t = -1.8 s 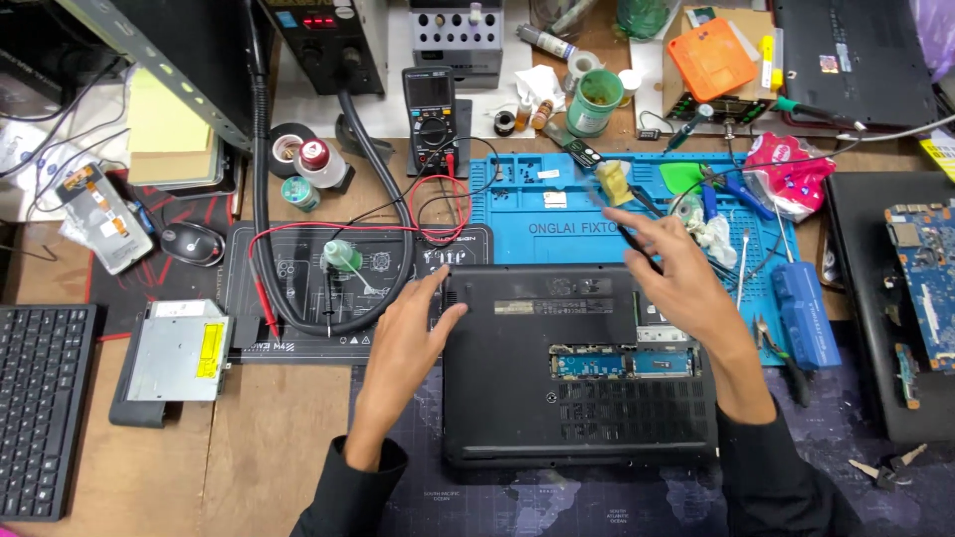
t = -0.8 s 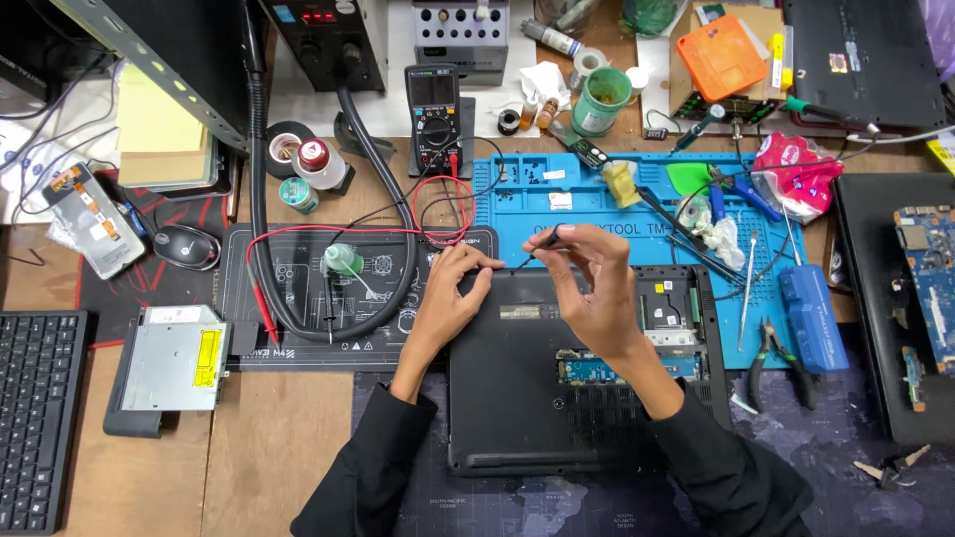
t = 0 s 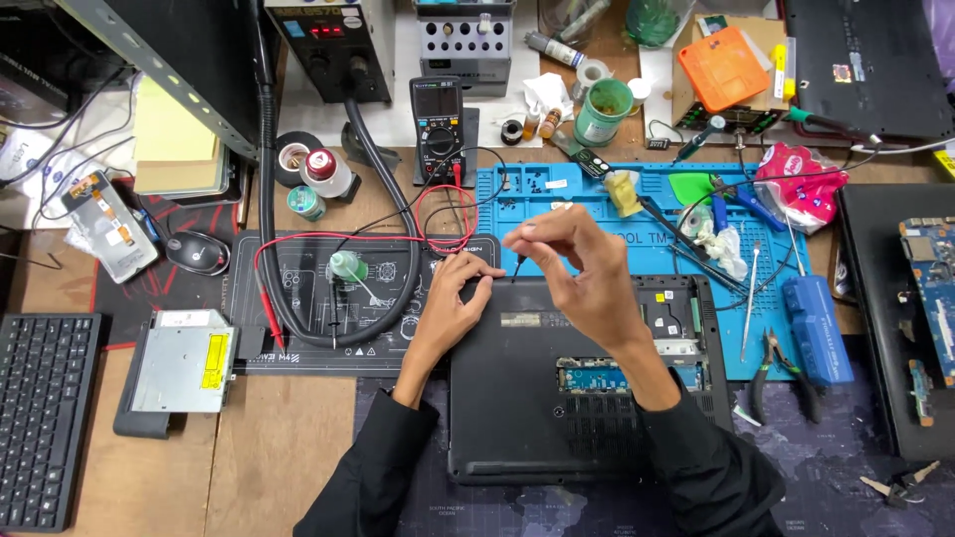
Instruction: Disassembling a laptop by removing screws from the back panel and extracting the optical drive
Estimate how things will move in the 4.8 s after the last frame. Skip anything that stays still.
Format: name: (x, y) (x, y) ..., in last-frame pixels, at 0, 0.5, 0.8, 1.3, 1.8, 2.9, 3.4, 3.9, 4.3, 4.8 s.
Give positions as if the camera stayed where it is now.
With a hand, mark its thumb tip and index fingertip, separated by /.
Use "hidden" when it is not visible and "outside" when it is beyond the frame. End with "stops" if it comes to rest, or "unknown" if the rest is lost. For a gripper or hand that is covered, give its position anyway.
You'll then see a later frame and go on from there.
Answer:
dark precision screwdriver: (524, 255) (537, 254) (540, 250) (535, 250) (531, 253) (534, 252) (550, 241) (544, 257) (546, 258) (533, 199)
left hand: (492, 278)/(505, 276) (492, 277)/(505, 274) (494, 278)/(507, 274) (496, 279)/(506, 274) (502, 282)/(506, 274) (503, 283)/(514, 274) (504, 285)/(508, 277) (514, 271)/(529, 269) (535, 263)/(547, 269) (507, 235)/(524, 227)
right hand: (516, 243)/(522, 235) (540, 238)/(562, 234) (521, 252)/(555, 227) (518, 251)/(553, 233) (538, 241)/(549, 227) (536, 246)/(553, 222) (572, 231)/(596, 196) (537, 276)/(531, 262) (548, 263)/(548, 257) (539, 206)/(548, 211)

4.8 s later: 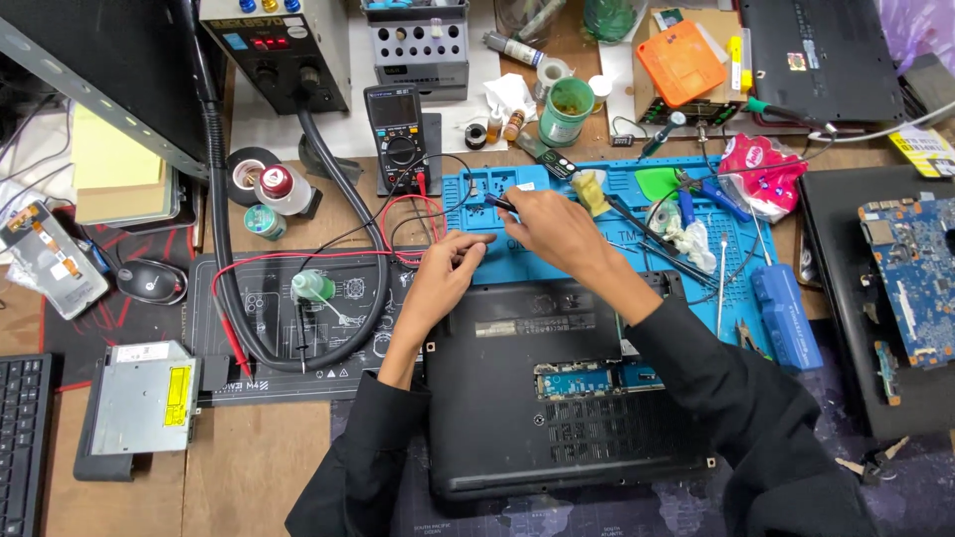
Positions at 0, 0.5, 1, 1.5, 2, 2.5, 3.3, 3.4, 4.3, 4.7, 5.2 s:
dark precision screwdriver: (503, 206) (487, 202) (508, 182) (499, 217) (427, 278) (421, 281) (407, 281) (404, 281) (411, 276) (408, 279) (407, 284)
left hand: (479, 245)/(495, 235) (479, 250)/(497, 236) (465, 251)/(491, 236) (419, 288)/(449, 267) (383, 293)/(407, 267) (402, 298)/(423, 272) (422, 285)/(424, 281) (426, 283)/(419, 261) (430, 283)/(437, 277) (434, 283)/(428, 285) (431, 284)/(414, 288)
right hand: (509, 213)/(518, 218) (497, 208)/(501, 214) (506, 194)/(510, 183) (497, 224)/(486, 173) (436, 269)/(445, 236) (433, 270)/(435, 243) (401, 278)/(397, 266) (399, 282)/(391, 264) (403, 275)/(406, 258) (413, 273)/(407, 255) (399, 297)/(400, 272)

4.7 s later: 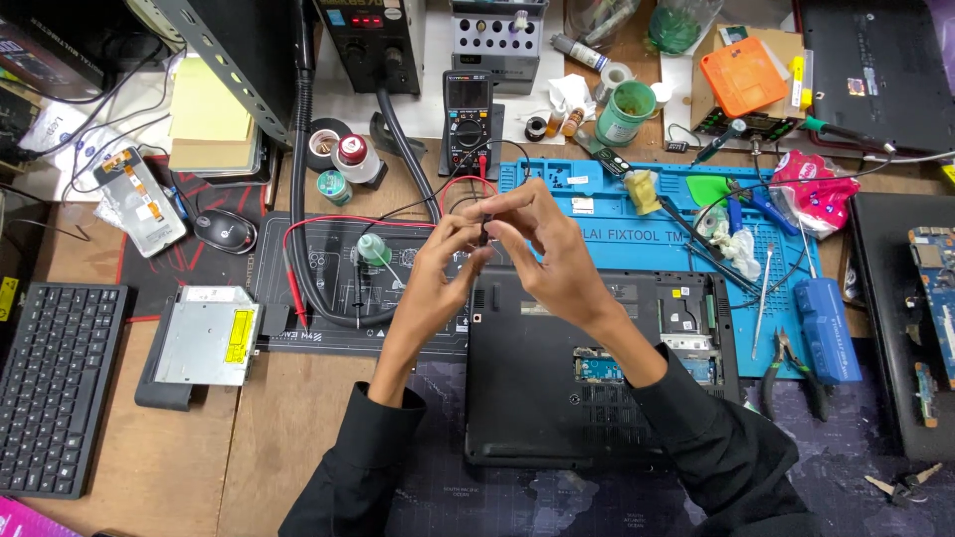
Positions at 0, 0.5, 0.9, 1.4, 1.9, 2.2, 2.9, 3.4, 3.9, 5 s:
black laptop: (601, 370) (601, 370) (601, 370) (601, 370) (601, 370) (601, 370) (601, 370) (601, 370) (594, 374) (533, 311)
dark precision screwdriver: (483, 234) (483, 238) (503, 232) (576, 223) (670, 227) (683, 213) (719, 229) (715, 225) (732, 281) (713, 310)
left hand: (497, 248)/(491, 250) (490, 252)/(476, 253) (477, 252)/(486, 242) (509, 271)/(515, 257) (552, 218)/(549, 219) (534, 198)/(545, 193) (575, 235)/(589, 229) (591, 282)/(588, 267) (608, 290)/(570, 283) (443, 259)/(428, 274)
right hand: (488, 230)/(486, 212) (472, 251)/(481, 225) (507, 232)/(520, 203) (598, 210)/(637, 182) (694, 202)/(737, 172) (700, 193)/(742, 166) (758, 205)/(816, 180) (711, 226)/(721, 185) (708, 284)/(720, 263) (667, 303)/(673, 278)

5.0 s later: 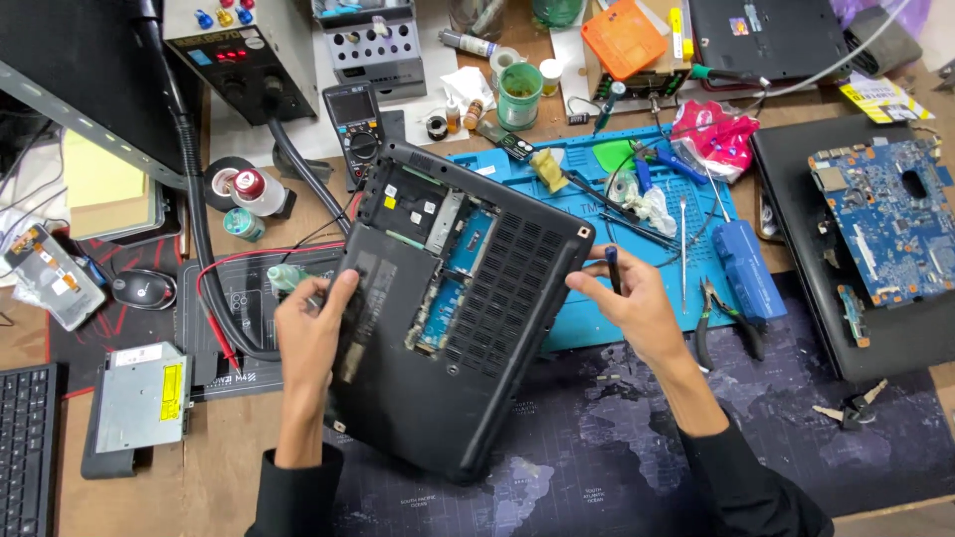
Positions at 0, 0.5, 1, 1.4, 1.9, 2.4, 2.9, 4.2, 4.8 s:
black laptop: (452, 310) (482, 319) (472, 319) (472, 329) (473, 344) stops
dark precision screwdriver: (615, 276) (648, 260) (649, 256) (626, 250) (580, 239) (564, 232) (592, 258) (588, 254) (581, 245)
left hand: (349, 277)/(341, 295) (381, 312)/(379, 312) (369, 305)/(372, 308) (383, 316)/(384, 318) (396, 326)/(376, 332) (394, 326)/(370, 343) (468, 304)/(448, 318) (596, 259)/(568, 260) (579, 260)/(595, 252)
right hand: (569, 278)/(574, 252) (601, 241)/(604, 216) (600, 240)/(601, 205) (574, 236)/(580, 205) (546, 234)/(549, 224) (535, 212)/(536, 232) (592, 258)/(643, 220) (580, 252)/(606, 244) (591, 239)/(601, 226)

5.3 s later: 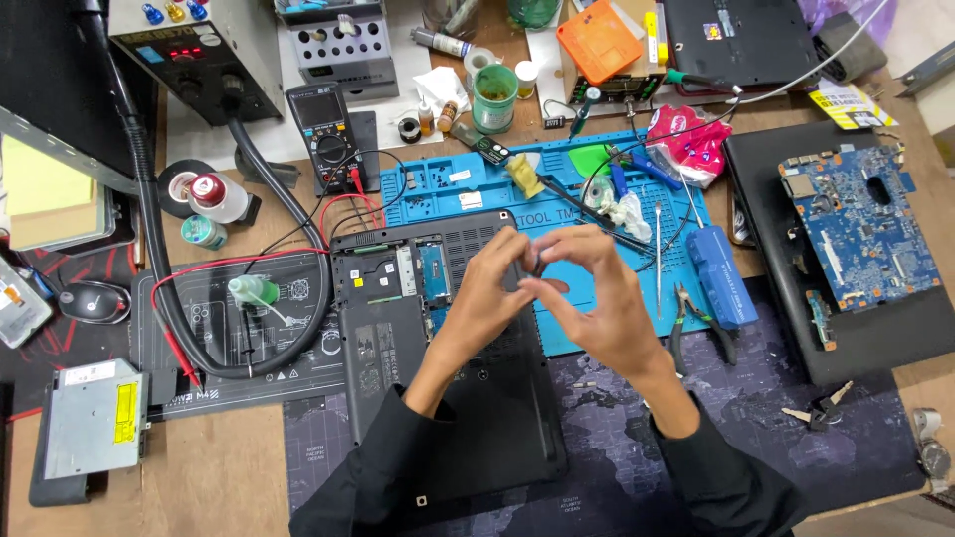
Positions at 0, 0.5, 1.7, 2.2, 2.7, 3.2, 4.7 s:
dark precision screwdriver: (537, 268) (575, 249) (429, 193) (420, 188) (516, 230) (561, 290) (649, 265)
left hand: (554, 280)/(536, 275) (514, 295)/(516, 286) (394, 242)/(401, 222) (359, 240)/(367, 220) (431, 234)/(421, 219) (450, 236)/(403, 236) (298, 327)/(290, 364)
right hand: (535, 282)/(552, 254) (590, 241)/(641, 198) (432, 209)/(432, 201) (422, 197)/(422, 189) (497, 239)/(502, 219) (527, 284)/(533, 288) (609, 263)/(585, 262)

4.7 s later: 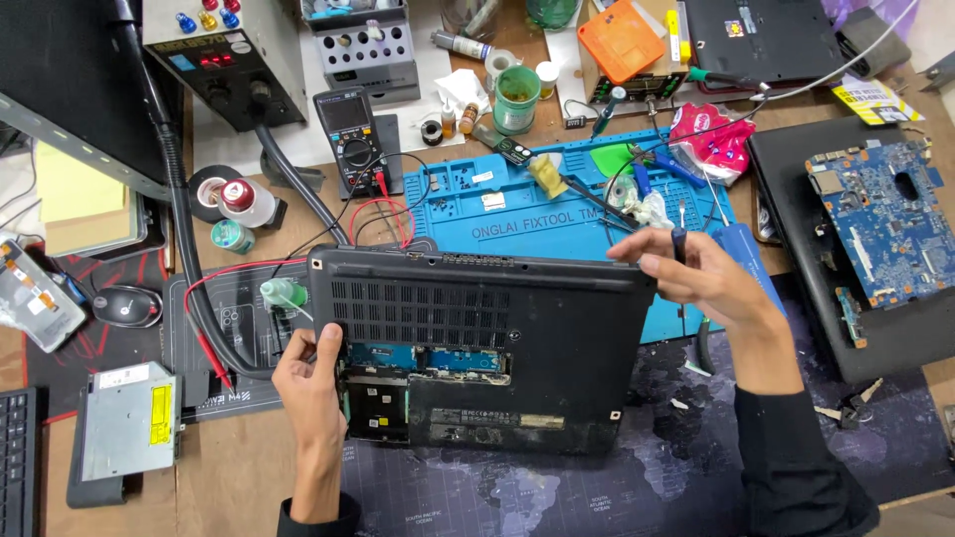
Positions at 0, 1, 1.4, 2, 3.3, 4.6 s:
black laptop: (477, 352) (468, 350) (473, 360) (452, 377) stops
dark precision screwdriver: (680, 261) (685, 277) (650, 265) (583, 249) (569, 206) (561, 194)
left hand: (330, 326)/(323, 363) (313, 321)/(315, 356) (334, 352)/(332, 368) (320, 375)/(307, 424) (545, 224)/(566, 200) (563, 206)/(573, 198)
right hand: (640, 259)/(613, 259) (629, 302)/(619, 261) (604, 269)/(599, 246) (540, 253)/(534, 236) (564, 200)/(604, 171) (573, 173)/(580, 162)

